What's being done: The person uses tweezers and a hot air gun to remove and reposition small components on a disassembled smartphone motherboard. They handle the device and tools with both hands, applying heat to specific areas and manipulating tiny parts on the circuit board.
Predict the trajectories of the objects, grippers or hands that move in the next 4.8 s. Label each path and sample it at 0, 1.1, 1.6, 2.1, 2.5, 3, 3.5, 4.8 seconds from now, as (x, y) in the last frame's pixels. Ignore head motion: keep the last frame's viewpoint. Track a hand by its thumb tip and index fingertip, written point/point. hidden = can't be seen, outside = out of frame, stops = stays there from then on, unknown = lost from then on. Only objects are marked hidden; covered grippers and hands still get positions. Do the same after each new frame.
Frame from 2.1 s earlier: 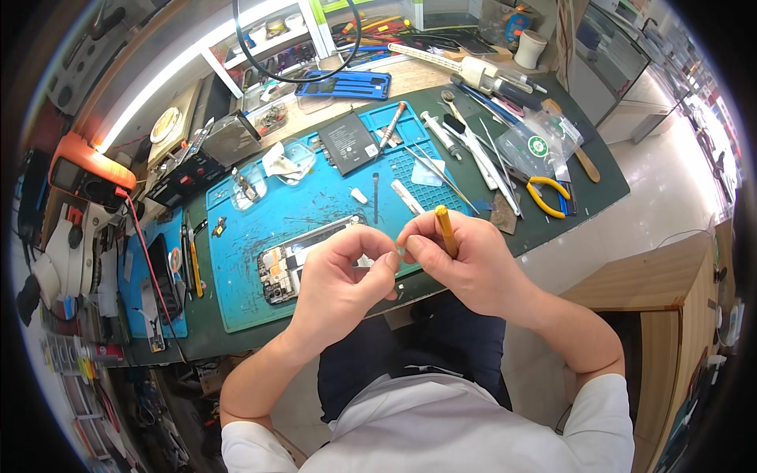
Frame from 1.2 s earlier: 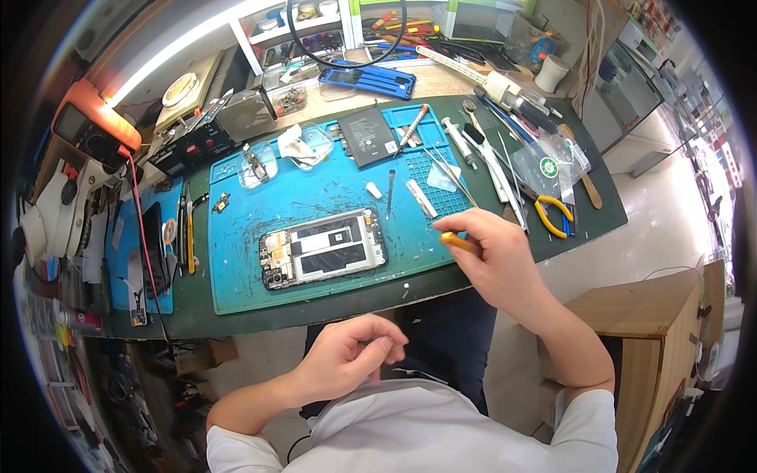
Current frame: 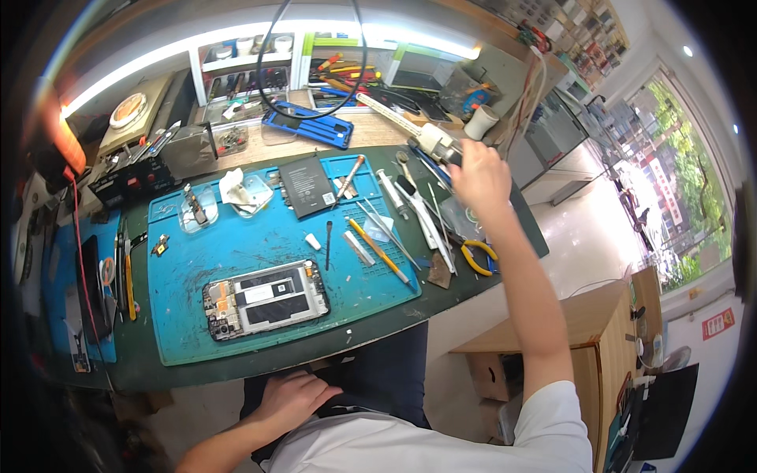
cream glue dispenser gun with black cartridge: (434, 141) (555, 199) (467, 178) (421, 206) (399, 200) (393, 200) (393, 200) (386, 199)
left hand: (338, 397)/(323, 395) (332, 391)/(319, 375) (289, 346)/(288, 331) (288, 350)/(288, 337) (284, 359)/(287, 343) stops
right hand: (453, 167)/(463, 144) (524, 201)/(502, 158) (422, 195)/(389, 151) (376, 227)/(364, 238) (349, 225)/(347, 242) (344, 228)/(342, 241) (341, 229)/(342, 240) (336, 238)/(338, 244)

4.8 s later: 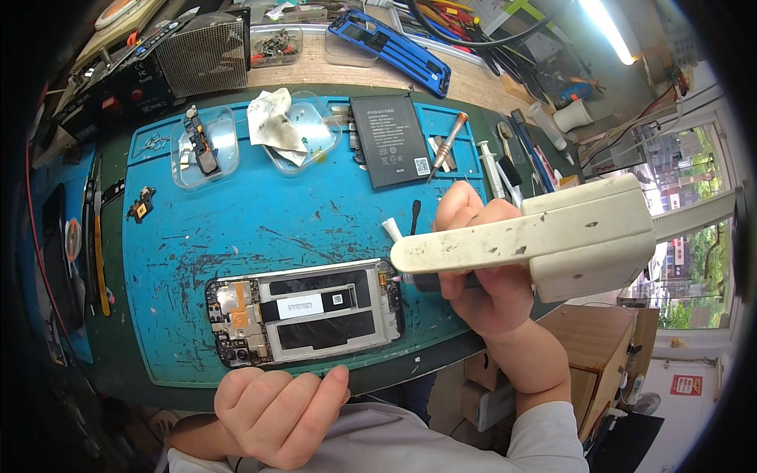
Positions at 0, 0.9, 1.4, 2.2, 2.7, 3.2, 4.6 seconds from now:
cream glue dispenser gun with black cartridge: (580, 240) (578, 255) (579, 257) (576, 297) (578, 304) (645, 250) (567, 284)
right hand: (474, 262)/(458, 260) (472, 272)/(457, 264) (471, 280)/(457, 268) (444, 307)/(452, 289) (453, 333)/(455, 292) (574, 308)/(594, 128) (499, 310)/(459, 260)

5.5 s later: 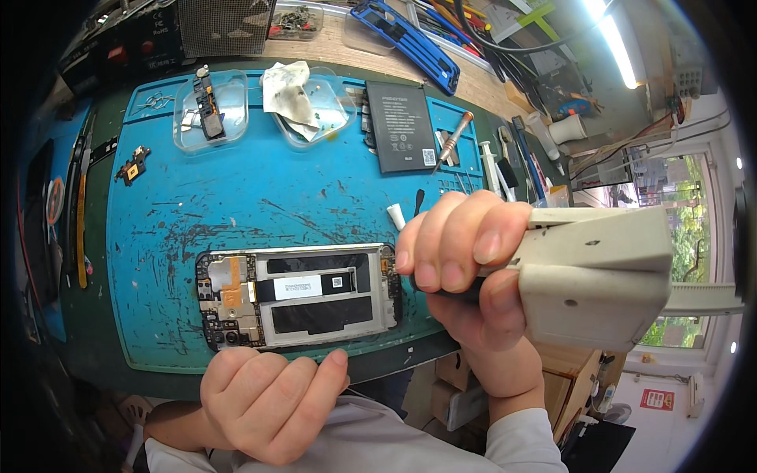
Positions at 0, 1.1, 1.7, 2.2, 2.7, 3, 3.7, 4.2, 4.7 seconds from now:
cream glue dispenser gun with black cartridge: (582, 278) (589, 273) (587, 261) (592, 268) (591, 273) (594, 270) (659, 311) (603, 275) (550, 160)
right hand: (507, 304)/(477, 256) (511, 292)/(478, 252) (518, 283)/(477, 238) (513, 289)/(474, 247) (509, 296)/(471, 250) (511, 292)/(471, 247) (633, 296)/(633, 182) (572, 292)/(589, 258) (538, 184)/(558, 164)

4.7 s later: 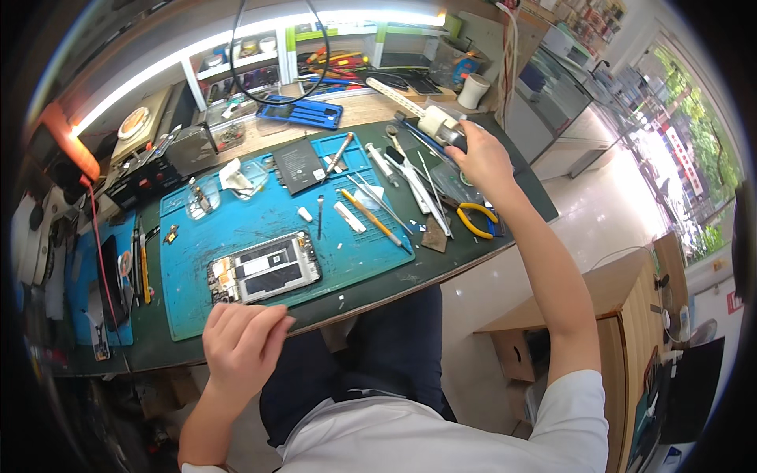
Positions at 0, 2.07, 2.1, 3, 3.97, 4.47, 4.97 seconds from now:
metal tweezers with yellow patch: (380, 203) (410, 261) (410, 259) (370, 233) (367, 240) stops
left hand: (284, 319)/(277, 319) (305, 335)/(313, 318) (305, 335)/(313, 318) (317, 303)/(297, 267) (317, 305)/(296, 268) (318, 310)/(295, 267) unknown
right hand: (454, 149)/(464, 123) (364, 266)/(360, 250) (364, 264)/(360, 247) (331, 267)/(322, 244) (319, 260)/(314, 241) stops

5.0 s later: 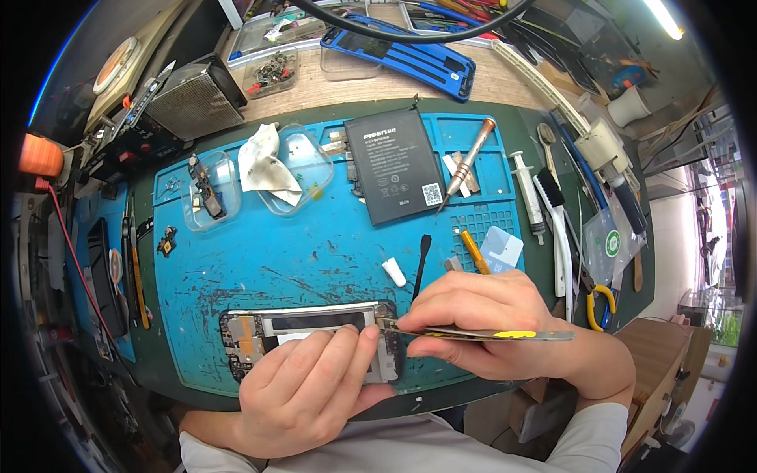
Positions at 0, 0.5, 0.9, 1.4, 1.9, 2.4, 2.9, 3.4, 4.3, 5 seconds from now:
metal tweezers with yellow patch: (486, 335) (487, 334) (488, 335) (489, 336) (492, 334) (482, 337) (482, 340) (483, 341) (477, 340) (473, 342)

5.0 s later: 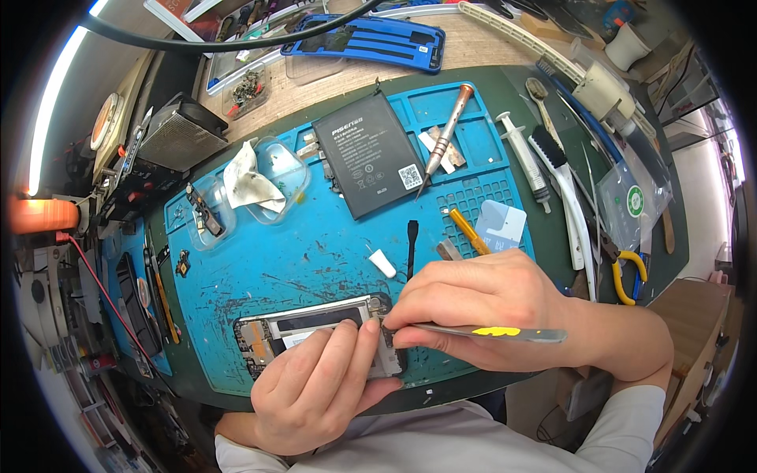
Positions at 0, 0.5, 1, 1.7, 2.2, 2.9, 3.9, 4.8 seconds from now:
metal tweezers with yellow patch: (475, 331) (476, 332) (478, 332) (480, 333) (482, 335) (480, 338) (476, 341) (503, 301)
right hand: (403, 340)/(411, 321) (403, 340)/(410, 322) (402, 339)/(409, 322) (406, 337)/(406, 319) (407, 341)/(399, 318) (409, 339)/(403, 321) (406, 342)/(408, 323) (407, 325)/(402, 298)

